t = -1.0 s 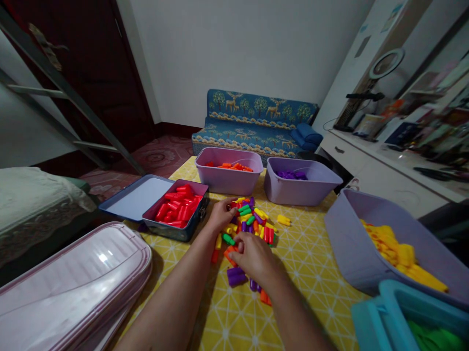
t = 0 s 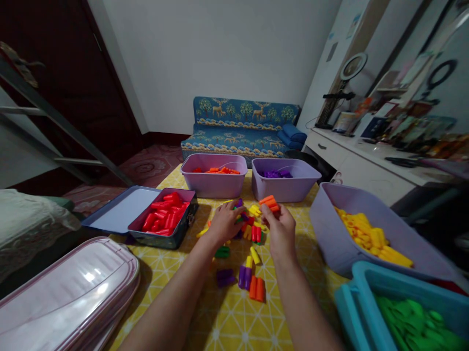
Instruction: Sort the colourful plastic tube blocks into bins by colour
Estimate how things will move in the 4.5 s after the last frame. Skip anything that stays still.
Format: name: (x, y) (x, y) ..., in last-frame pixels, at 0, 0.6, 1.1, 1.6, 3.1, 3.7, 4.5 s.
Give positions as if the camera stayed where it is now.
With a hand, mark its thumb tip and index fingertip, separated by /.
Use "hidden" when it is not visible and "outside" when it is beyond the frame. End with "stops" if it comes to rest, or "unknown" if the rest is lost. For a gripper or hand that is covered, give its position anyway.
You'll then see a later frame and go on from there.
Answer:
orange tube block: (269, 205) (238, 209) (222, 173) hidden hidden hidden hidden
yellow tube block: hidden hidden hidden hidden (237, 223) (247, 211) hidden
left hand: (243, 220)/(247, 209) (234, 212)/(238, 203) (216, 178)/(220, 167) (228, 178)/(225, 170) (228, 230)/(236, 215) (237, 227)/(238, 220) (238, 227)/(239, 223)
right hand: (262, 205)/(265, 206) (242, 214)/(241, 210) (232, 193)/(229, 172) (227, 197)/(228, 174) (239, 229)/(232, 216) (247, 213)/(248, 209) (337, 208)/(332, 194)

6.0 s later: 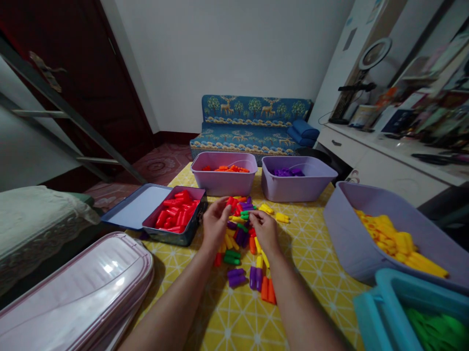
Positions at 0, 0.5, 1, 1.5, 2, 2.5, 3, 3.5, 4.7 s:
red tube block: (231, 204) (189, 198) hidden hidden hidden hidden hidden hidden hidden
yellow tube block: hidden hidden hidden hidden (260, 214) (254, 219) (248, 219) (334, 196) hidden
left hand: (230, 205)/(228, 198) (180, 197)/(190, 191) (233, 195)/(231, 187) (249, 210)/(253, 203) (248, 229)/(249, 212) (241, 221)/(244, 204) (245, 225)/(250, 214) (249, 224)/(251, 221) (229, 248)/(233, 218)
right hand: (251, 213)/(248, 213) (252, 214)/(248, 214) (252, 214)/(248, 213) (261, 212)/(256, 208) (264, 219)/(258, 210) (255, 222)/(251, 218) (250, 217)/(252, 216) (327, 197)/(329, 197) (259, 231)/(259, 221)

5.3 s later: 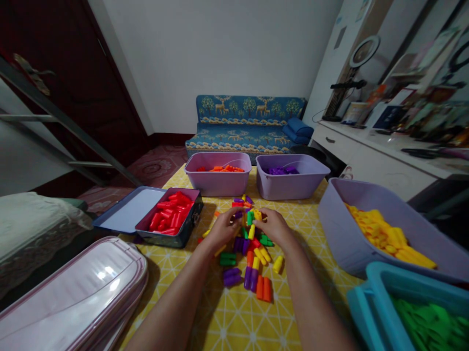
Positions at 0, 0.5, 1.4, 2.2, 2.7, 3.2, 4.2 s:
yellow tube block: (257, 214) (286, 191) hidden hidden hidden hidden hidden
purple tube block: hidden hidden hidden (236, 203) (241, 203) (284, 168) hidden
left hand: (241, 221)/(247, 209) (236, 216)/(236, 211) (238, 247)/(242, 236) (235, 207)/(232, 205) (238, 209)/(237, 199) (244, 225)/(244, 212) (243, 225)/(243, 211)
right hand: (255, 222)/(253, 218) (283, 194)/(282, 200) (329, 196)/(318, 195) (244, 209)/(241, 202) (246, 209)/(243, 200) (271, 174)/(286, 164) (267, 177)/(270, 171)

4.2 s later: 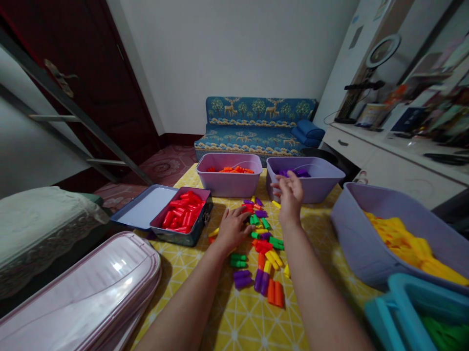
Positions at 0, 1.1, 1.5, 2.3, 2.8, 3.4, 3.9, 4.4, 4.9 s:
yellow tube block: hidden hidden hidden hidden hidden (265, 215) (249, 217) (368, 206) hidden
left hand: (254, 226)/(253, 212) (249, 241)/(247, 211) unknown
right hand: (281, 179)/(282, 173) (262, 292)/(277, 243) (253, 280)/(272, 236) (267, 213)/(265, 210) (259, 221)/(259, 219) (266, 221)/(265, 215) (253, 225)/(252, 215) (360, 205)/(361, 206) (383, 216)/(360, 201)

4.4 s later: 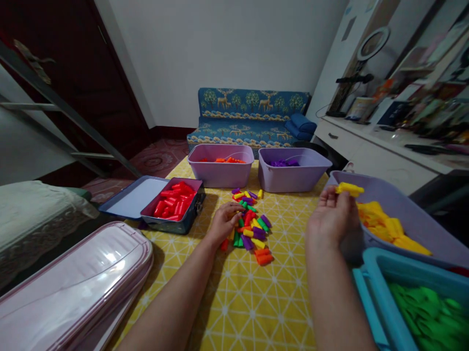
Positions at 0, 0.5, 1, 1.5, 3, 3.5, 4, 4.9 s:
green tube block: (262, 224) (262, 224) (260, 222) (294, 177) hidden hidden hidden hidden
green tube block: hidden hidden hidden hidden (244, 210) (245, 209) (344, 190) hidden
left hand: (242, 213)/(247, 211) (241, 213)/(246, 212) (241, 213)/(246, 212) (241, 214)/(246, 212) (239, 210)/(243, 205) (240, 213)/(243, 204) (268, 225)/(275, 219) (234, 206)/(230, 204)
right hand: (343, 189)/(344, 189) (363, 198)/(343, 186) (258, 226)/(264, 226) (295, 183)/(294, 180) (246, 213)/(244, 208) (247, 212)/(245, 208) (333, 190)/(331, 184) (260, 207)/(259, 205)

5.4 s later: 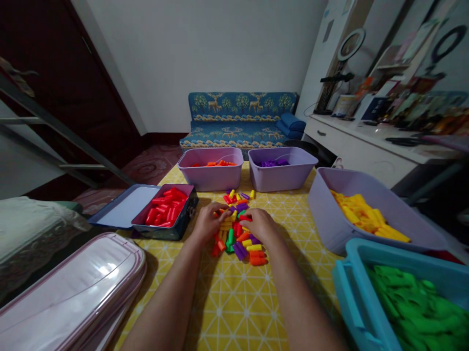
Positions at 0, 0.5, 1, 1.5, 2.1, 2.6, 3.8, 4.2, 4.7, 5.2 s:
red tube block: hidden hidden hidden (224, 214) (228, 213) (178, 187) hidden hidden hidden hidden
yellow tube block: hidden hidden hidden hidden hidden hidden hidden hidden (237, 214) (298, 179)
pile of mixed-colour tube blocks: (236, 229) (236, 229) (236, 229) (236, 229) (236, 229) (236, 229) (236, 229) (231, 237) (227, 239) (227, 239)
left hand: (228, 213)/(228, 210) (226, 211)/(227, 208) (224, 212)/(223, 210) (224, 217)/(232, 208) (228, 211)/(229, 207) (179, 191)/(177, 183) (227, 215)/(235, 206) (230, 213)/(228, 198) (232, 224)/(232, 215) (232, 226)/(237, 220)
right hand: (242, 221)/(241, 220) (237, 215)/(236, 208) (236, 225)/(239, 222) (237, 231)/(235, 222) (239, 209)/(240, 205) (247, 207)/(247, 206) (242, 210)/(242, 209) (230, 218)/(227, 207) (237, 215)/(234, 214) (294, 183)/(297, 179)

